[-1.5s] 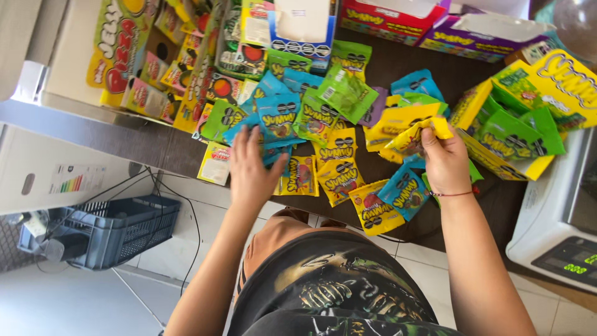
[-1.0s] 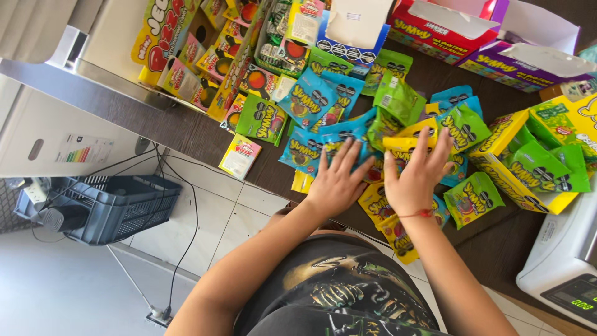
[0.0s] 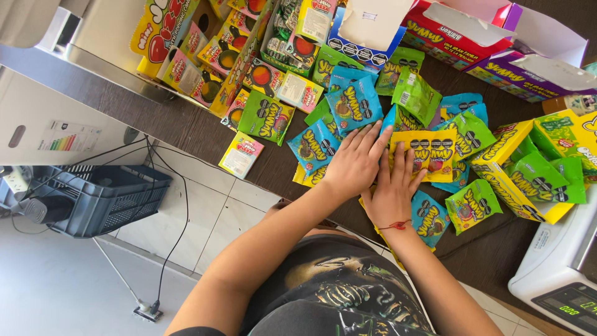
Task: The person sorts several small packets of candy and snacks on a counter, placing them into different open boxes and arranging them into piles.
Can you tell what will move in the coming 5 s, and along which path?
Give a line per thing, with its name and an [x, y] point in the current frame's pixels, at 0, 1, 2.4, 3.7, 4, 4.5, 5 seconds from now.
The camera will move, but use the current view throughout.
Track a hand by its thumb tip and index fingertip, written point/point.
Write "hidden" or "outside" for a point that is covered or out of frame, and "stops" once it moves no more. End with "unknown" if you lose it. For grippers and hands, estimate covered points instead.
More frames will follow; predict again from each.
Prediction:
green candy packet: hidden [323, 98] [547, 168] [525, 165] stops
blue candy packet: [354, 105] [354, 105] [354, 105] [354, 105] [354, 105] [391, 103] [361, 95]
left hand: [375, 155]/[392, 128] [317, 88]/[321, 84] [528, 164]/[535, 145] [370, 170]/[377, 152] [374, 158]/[391, 142] [368, 139]/[380, 134] [382, 150]/[389, 130]
right hand: [366, 180]/[384, 151] [364, 174]/[387, 150] [546, 195]/[566, 188] [459, 183]/[465, 174] [408, 172]/[426, 138] [433, 162]/[429, 156] [454, 166]/[462, 152]

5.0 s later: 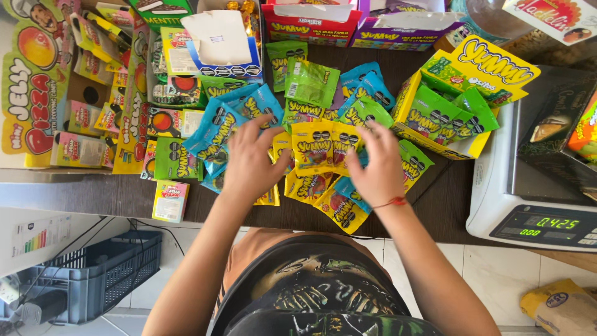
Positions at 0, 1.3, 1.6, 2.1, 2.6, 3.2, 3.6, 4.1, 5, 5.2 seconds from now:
purple Yummy display box: [403, 24] [403, 24] [403, 24] [403, 24] [404, 7] [402, 16] [414, 19] [410, 65] [339, 147] [350, 140]
purple candy packet: hidden [345, 95] [324, 109] [331, 102] [325, 103] [316, 112] [307, 109] [290, 110] [357, 176] [373, 171]
left hand: [283, 153]/[282, 132] [332, 87]/[331, 72] [301, 81]/[295, 84] [332, 119]/[326, 106] [326, 119]/[320, 111] [313, 128]/[308, 118] [302, 124]/[298, 113] [289, 130]/[286, 116] [348, 185]/[350, 157] [356, 172]/[361, 146]
right hand: [350, 144]/[356, 127] [345, 130]/[375, 86] [331, 133]/[332, 119] [349, 123]/[337, 120] [349, 23]/[403, 35] [374, 45]/[386, 40] [390, 57]/[400, 47] [439, 108]/[437, 94] [388, 131]/[379, 131] [399, 124]/[387, 123]

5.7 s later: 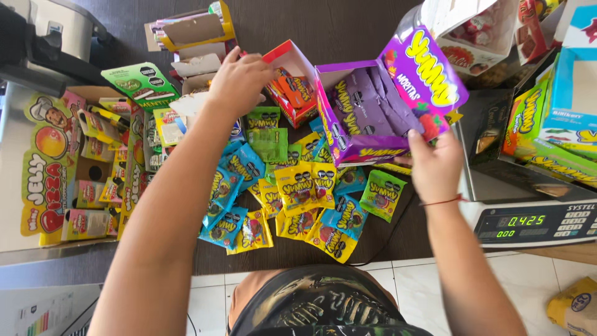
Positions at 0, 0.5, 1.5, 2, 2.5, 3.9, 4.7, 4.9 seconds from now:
purple Yummy display box: [382, 105] [364, 92] [342, 42] [339, 60] [342, 64] [350, 76] stops
red Yummy display box: [291, 82] [275, 74] [271, 70] [267, 70] [274, 71] [275, 83] stops
yellow Yummy display box: [412, 127] [412, 127] [412, 127] [412, 127] [412, 127] [408, 141] [395, 135] [395, 135]
bunch of yellow candy packets: [306, 187] [306, 187] [306, 187] [306, 187] [306, 187] [287, 198] [291, 203] [288, 203]
left hand: [263, 101]/[275, 74] [270, 84]/[271, 89] [268, 84]/[270, 86] [264, 83]/[266, 86] [270, 87]/[274, 88] [331, 178]/[320, 152] [299, 200]/[297, 203] [299, 203]/[296, 207]
right hand: [412, 131]/[414, 125] [387, 123]/[394, 111] [358, 70]/[351, 36] [333, 71]/[334, 74] [343, 73]/[341, 72] [358, 133]/[370, 118] [330, 193]/[327, 178] [322, 182]/[330, 168]

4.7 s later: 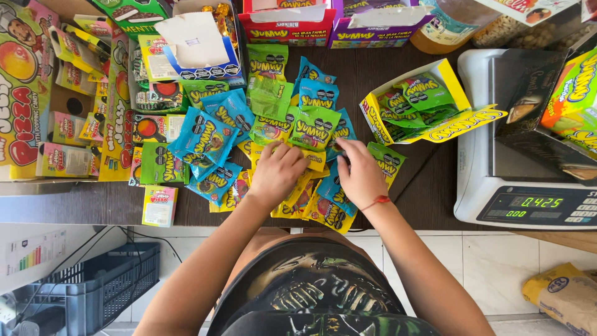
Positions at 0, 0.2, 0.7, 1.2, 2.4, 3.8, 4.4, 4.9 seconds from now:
light blue Yummy display box: hidden hidden hidden hidden hidden outside [428, 169] [416, 165]
left hand: [303, 160]/[301, 164] [303, 164]/[299, 168] [288, 153]/[289, 149] [262, 107]/[267, 93] [308, 200]/[307, 162] outside [379, 197]/[390, 174] [381, 180]/[381, 157]
right hand: [339, 156]/[338, 139] [331, 143]/[341, 128] [337, 143]/[349, 126] [360, 149]/[369, 124] [345, 164]/[361, 138] outside [470, 241]/[501, 205] [423, 221]/[451, 203]

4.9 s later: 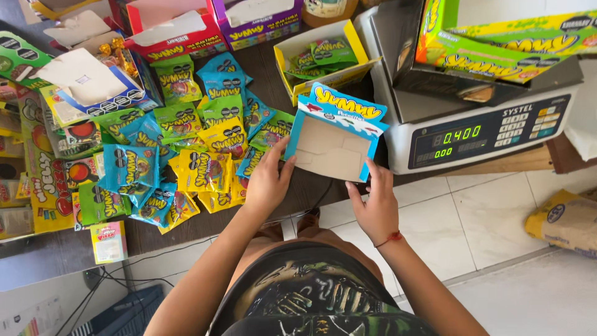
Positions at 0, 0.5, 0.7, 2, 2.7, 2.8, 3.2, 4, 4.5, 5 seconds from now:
blue candy packet: [130, 168] [130, 168] [130, 168] [180, 192] [215, 169] [217, 170] [180, 162] [138, 162] stops
left hand: [293, 157]/[288, 136] [248, 182]/[243, 164] [202, 194]/[193, 180] [163, 204]/[162, 195] [188, 180]/[193, 176] [188, 179]/[192, 174] [149, 182]/[142, 165] [196, 151]/[182, 128] [199, 156]/[190, 134] [198, 155]/[191, 147]
right hand: [349, 184]/[368, 161] [294, 179]/[296, 155] [245, 186]/[234, 171] [211, 183]/[203, 169] [210, 174]/[211, 161] [212, 174]/[212, 162] [207, 167]/[203, 144] [204, 150]/[181, 131] [207, 153]/[184, 140] [196, 167]/[182, 166]

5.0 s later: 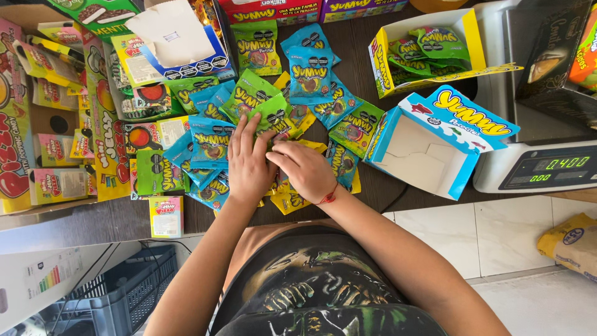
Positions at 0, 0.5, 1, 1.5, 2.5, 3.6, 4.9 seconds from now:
yellow candy packet: hidden [286, 170] [286, 170] [286, 170] [280, 138] [287, 117] [292, 123]
yellow candy packet: hidden [292, 196] [292, 196] [292, 196] [292, 196] [411, 128] [426, 122]
left hand: [279, 143]/[273, 132] [282, 144]/[272, 128] [284, 142]/[275, 127] [301, 168]/[285, 145] [263, 142]/[264, 136] [353, 123]/[347, 112] [302, 187]/[301, 176]
right hand: [278, 157]/[266, 154] [344, 93]/[352, 73] [334, 106]/[334, 80] [339, 163]/[325, 144] [343, 161]/[327, 148] [430, 135]/[429, 130] [336, 189]/[336, 176]

